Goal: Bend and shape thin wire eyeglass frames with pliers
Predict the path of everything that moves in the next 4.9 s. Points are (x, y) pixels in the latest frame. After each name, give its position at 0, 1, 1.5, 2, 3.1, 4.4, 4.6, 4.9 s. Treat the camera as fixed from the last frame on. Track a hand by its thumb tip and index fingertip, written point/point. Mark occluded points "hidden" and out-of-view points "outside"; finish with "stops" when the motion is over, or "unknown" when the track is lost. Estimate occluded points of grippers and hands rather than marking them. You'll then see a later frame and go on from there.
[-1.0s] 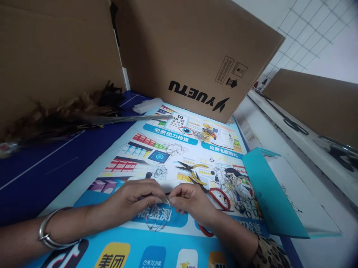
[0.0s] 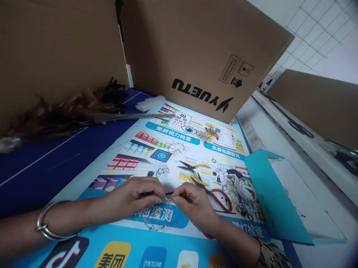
right hand: (175, 198)/(173, 201) (175, 197)/(174, 195) (184, 189)/(181, 186) (195, 178)/(194, 165) (189, 187)/(187, 182) (183, 208)/(185, 196) (184, 209)/(185, 196) (184, 206)/(184, 193)

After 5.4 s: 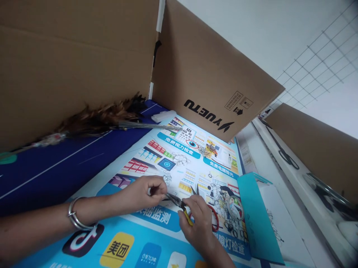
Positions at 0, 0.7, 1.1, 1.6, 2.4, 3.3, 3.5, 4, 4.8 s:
right hand: (182, 212)/(184, 201) (178, 213)/(182, 204) (177, 214)/(181, 203) (174, 213)/(182, 204) (177, 213)/(179, 207) (172, 217)/(180, 203) (171, 217)/(178, 206) (172, 214)/(178, 212) (172, 215)/(178, 207)

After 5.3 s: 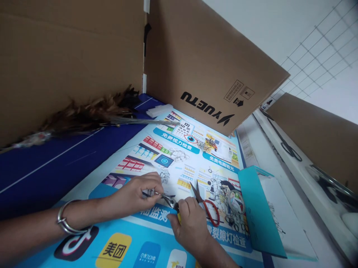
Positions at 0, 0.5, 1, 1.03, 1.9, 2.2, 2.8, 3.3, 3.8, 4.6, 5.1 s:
left hand: (160, 192)/(161, 198) (159, 193)/(159, 199) (158, 192)/(160, 197) (158, 192)/(160, 197) (156, 192)/(158, 197) (156, 192)/(158, 197) (159, 187)/(160, 192) (160, 188)/(164, 189) (164, 187)/(167, 190) (158, 191)/(163, 192) (157, 193)/(161, 196)
right hand: (169, 214)/(177, 208) (170, 214)/(176, 211) (170, 213)/(174, 210) (170, 213)/(174, 210) (166, 215)/(175, 210) (168, 212)/(176, 211) (169, 208)/(174, 203) (169, 208)/(174, 201) (172, 207)/(176, 198) (169, 210)/(173, 202) (171, 211)/(174, 205)

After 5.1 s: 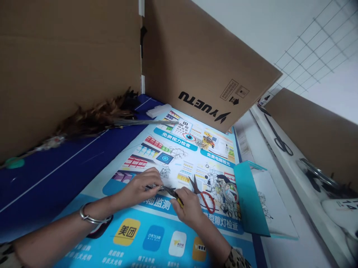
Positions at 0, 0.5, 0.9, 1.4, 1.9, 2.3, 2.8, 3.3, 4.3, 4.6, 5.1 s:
left hand: (160, 186)/(163, 188) (161, 181)/(163, 181) (160, 178)/(162, 178) (162, 181)/(165, 183) (163, 182)/(165, 185) (163, 181)/(165, 183) (163, 182)/(166, 187) (162, 180)/(164, 188) (161, 185)/(165, 189) (164, 190)/(164, 191) (165, 190)/(165, 189)
right hand: (172, 200)/(174, 196) (180, 197)/(182, 191) (175, 187)/(176, 183) (180, 189)/(178, 185) (185, 188)/(188, 181) (172, 199)/(169, 193) (179, 193)/(175, 194) (180, 191)/(176, 191) (183, 190)/(179, 190) (184, 190)/(180, 189) (172, 198)/(172, 194)

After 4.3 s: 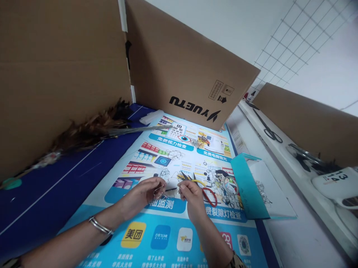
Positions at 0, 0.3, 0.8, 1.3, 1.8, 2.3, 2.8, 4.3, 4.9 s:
left hand: (162, 183)/(165, 186) (165, 187)/(165, 188) (165, 187)/(166, 187) (167, 192)/(168, 192) (168, 197)/(168, 199) (168, 196)/(166, 198) (167, 194)/(165, 197) (167, 191)/(164, 194) (167, 191)/(165, 194)
right hand: (183, 185)/(179, 186) (184, 185)/(180, 185) (173, 194)/(173, 191) (174, 195)/(171, 195) (174, 194)/(172, 198) (174, 195)/(172, 200) (173, 195)/(172, 200) (174, 199)/(167, 196) (173, 199)/(168, 199)

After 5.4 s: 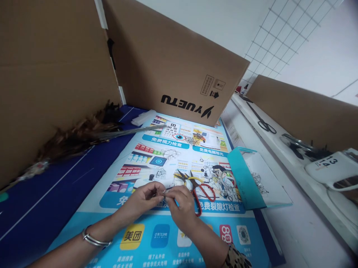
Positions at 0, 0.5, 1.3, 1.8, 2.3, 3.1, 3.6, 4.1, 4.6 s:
left hand: (163, 196)/(163, 193) (162, 195)/(163, 192) (160, 194)/(162, 192) (159, 194)/(165, 188) (165, 193)/(167, 195) (162, 186)/(162, 192) (160, 183)/(161, 189) stops
right hand: (169, 196)/(165, 195) (167, 197)/(165, 197) (163, 200)/(165, 200) (165, 200)/(166, 201) (172, 193)/(171, 189) (191, 191)/(195, 177) (185, 192)/(189, 177) (190, 188)/(190, 176) (185, 187)/(184, 178)

